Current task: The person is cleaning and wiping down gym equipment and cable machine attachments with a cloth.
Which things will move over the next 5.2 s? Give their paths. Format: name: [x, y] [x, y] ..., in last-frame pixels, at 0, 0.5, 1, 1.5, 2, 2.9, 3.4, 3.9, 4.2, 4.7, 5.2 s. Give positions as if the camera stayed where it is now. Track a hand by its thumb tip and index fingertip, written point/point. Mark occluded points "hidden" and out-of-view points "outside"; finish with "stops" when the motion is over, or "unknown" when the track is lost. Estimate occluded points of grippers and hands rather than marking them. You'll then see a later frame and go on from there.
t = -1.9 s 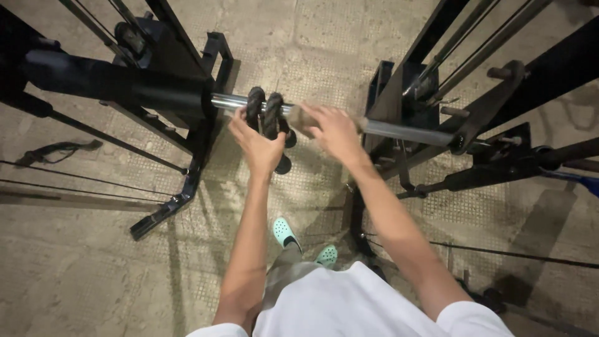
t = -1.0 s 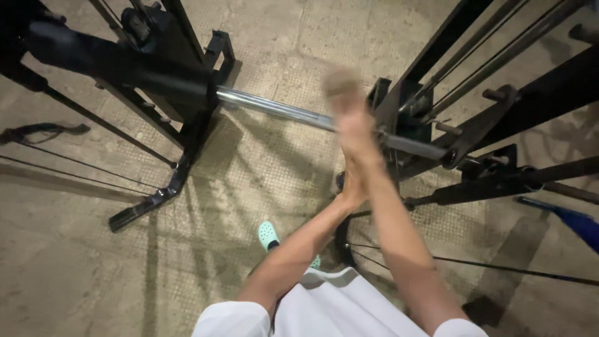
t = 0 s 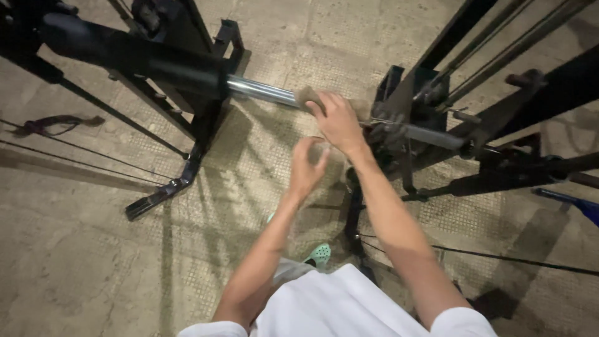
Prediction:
brown cleaning cloth: [323, 101] [309, 96] [300, 95] [283, 95] [272, 93] [201, 58] [280, 89] [284, 101] [310, 105] [261, 93] [338, 116]
black foam barbell pad: [136, 58] [136, 58] [136, 58] [138, 59] [157, 69] [156, 76] [162, 134] [213, 161] [217, 166] [218, 157] [227, 167]
left hand: [328, 152]/[321, 139] [260, 114]/[258, 102] [205, 79]/[203, 69] [176, 81]/[159, 65] [159, 64]/[177, 64] [130, 67]/[155, 70] [182, 143]/[175, 139] [242, 169]/[232, 154] [239, 172]/[235, 166] [243, 163]/[234, 153] [244, 171]/[243, 166]
right hand: [308, 106]/[316, 90] [268, 111]/[282, 82] [276, 109]/[280, 91] [269, 103]/[263, 80] [259, 99]/[253, 81] [184, 51]/[197, 58] [296, 79]/[299, 71] [262, 121]/[274, 82] [289, 121]/[295, 91] [239, 101]/[244, 81] [322, 120]/[321, 100]

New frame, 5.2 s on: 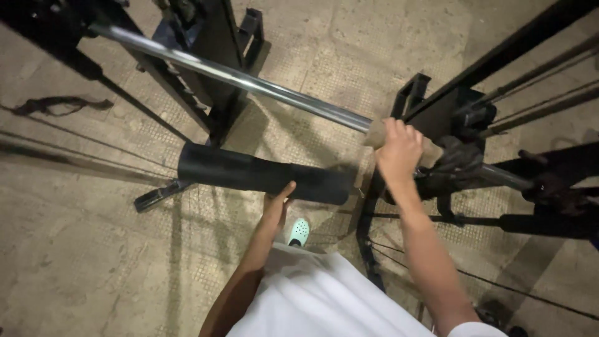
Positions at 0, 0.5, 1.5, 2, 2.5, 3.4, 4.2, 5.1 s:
brown cleaning cloth: [402, 142] [359, 126] [214, 66] [209, 64] [197, 67] [182, 57] [135, 40] [138, 42]
black foam barbell pad: [265, 175] [241, 156] [178, 134] [166, 130] [175, 121] [165, 111] [128, 110] [142, 119]
left hand: [292, 186]/[287, 178] [266, 172]/[264, 162] [205, 148]/[206, 137] [190, 144]/[193, 133] [200, 135]/[199, 123] [195, 128]/[192, 118] [158, 132]/[169, 126] [170, 141]/[176, 129]
right hand: [384, 143]/[386, 124] [346, 134]/[354, 124] [191, 66]/[199, 57] [181, 64]/[196, 60] [170, 70]/[189, 64] [160, 53]/[165, 49] [115, 38]/[123, 31] [113, 37]/[121, 28]

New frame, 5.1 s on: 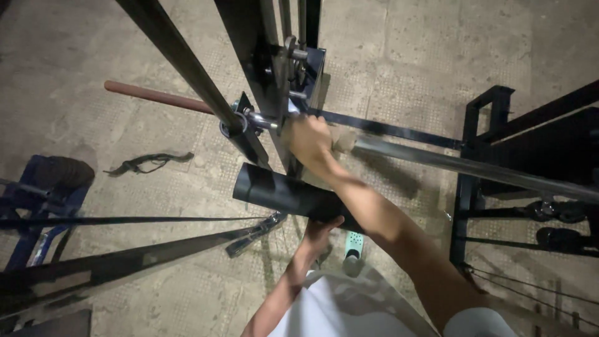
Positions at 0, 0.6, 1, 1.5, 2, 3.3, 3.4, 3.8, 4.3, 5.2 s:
brown cleaning cloth: [316, 136] [317, 132] [369, 143] [337, 140] [399, 154] [548, 186] [511, 178] [527, 180] [562, 220] [579, 186]
black foam barbell pad: [307, 200] [305, 202] [314, 197] [311, 211] [326, 206] [445, 215] [440, 210] [437, 194] [483, 204] [493, 183]
left hand: [341, 220]/[338, 205] [334, 220]/[330, 210] [340, 216]/[337, 202] [338, 233]/[334, 220] [362, 222]/[360, 210] [479, 234]/[467, 215] [472, 229]/[459, 210] [475, 228]/[470, 205] [509, 230]/[508, 210] [508, 193]/[508, 196]
right hand: [294, 135]/[300, 125] [304, 128]/[307, 126] [344, 151]/[345, 139] [315, 141]/[320, 132] [382, 157]/[383, 145] [516, 185]/[524, 172] [482, 181]/[494, 166] [522, 183]/[532, 166] [534, 222]/[533, 209] [542, 183]/[559, 156]

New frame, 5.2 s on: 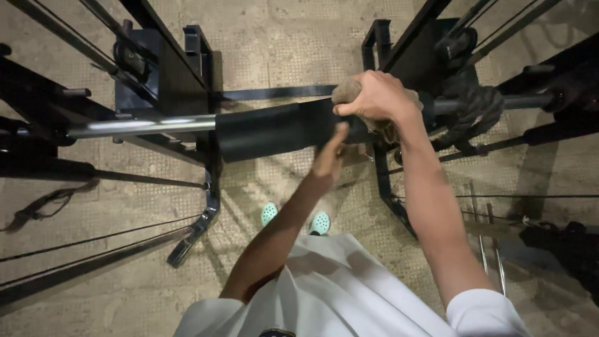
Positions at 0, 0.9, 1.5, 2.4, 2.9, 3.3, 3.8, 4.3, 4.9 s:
brown cleaning cloth: [373, 105] [375, 97] [419, 150] [280, 160] [145, 155] [41, 98] [54, 111] [4, 78] [13, 92]
black foam barbell pad: [318, 124] [326, 113] [331, 113] stops
left hand: [336, 129]/[345, 131] [290, 111]/[302, 115] [241, 132]/[231, 128] [295, 182]/[276, 157] [98, 161]/[81, 151] outside outside [50, 145]/[17, 136] [34, 144]/[12, 128]
right hand: [339, 112]/[355, 80] [337, 95]/[360, 81] [418, 123]/[437, 116] [280, 161]/[279, 136] [139, 143]/[144, 132] [32, 110]/[54, 95] [57, 131]/[48, 115] [14, 88]/[17, 78] [14, 93]/[22, 61]

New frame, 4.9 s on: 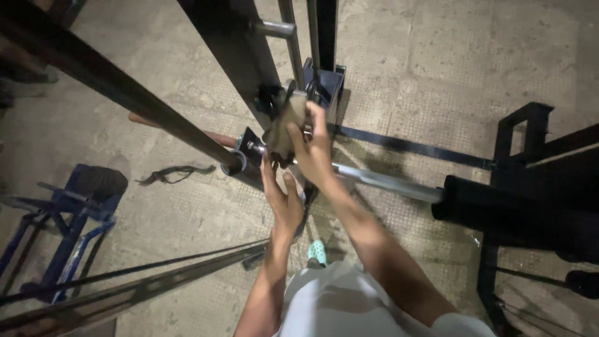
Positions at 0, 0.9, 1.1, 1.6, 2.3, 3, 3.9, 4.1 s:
brown cleaning cloth: [287, 124] [272, 73] [271, 81] [272, 82] [273, 83] [271, 69] [305, 113] [300, 110]
left hand: [288, 170]/[270, 149] [300, 159]/[281, 133] [307, 157]/[291, 137] [312, 153]/[284, 134] [310, 150]/[286, 131] [308, 153]/[280, 133] [292, 127]/[288, 119] [291, 129]/[286, 116]
right hand: [289, 125]/[303, 102] [271, 73]/[281, 52] [276, 95]/[283, 80] [273, 88]/[281, 76] [276, 72]/[281, 71] [273, 63]/[282, 54] [302, 112]/[302, 107] [295, 113]/[294, 96]

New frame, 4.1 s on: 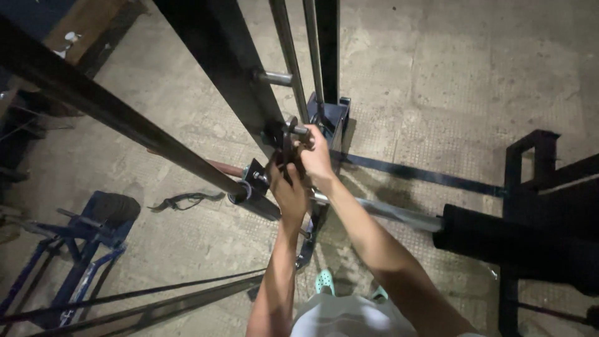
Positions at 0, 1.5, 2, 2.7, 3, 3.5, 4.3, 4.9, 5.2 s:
brown cleaning cloth: [301, 145] [357, 234] [487, 311] outside outside outside outside outside hidden
left hand: [292, 162]/[287, 151] [349, 235]/[357, 226] [460, 304]/[466, 291] [536, 247]/[534, 238] [531, 234]/[521, 225] outside outside outside outside
right hand: [297, 147]/[296, 132] [357, 248]/[364, 223] [490, 319]/[496, 300] outside outside outside outside outside unknown

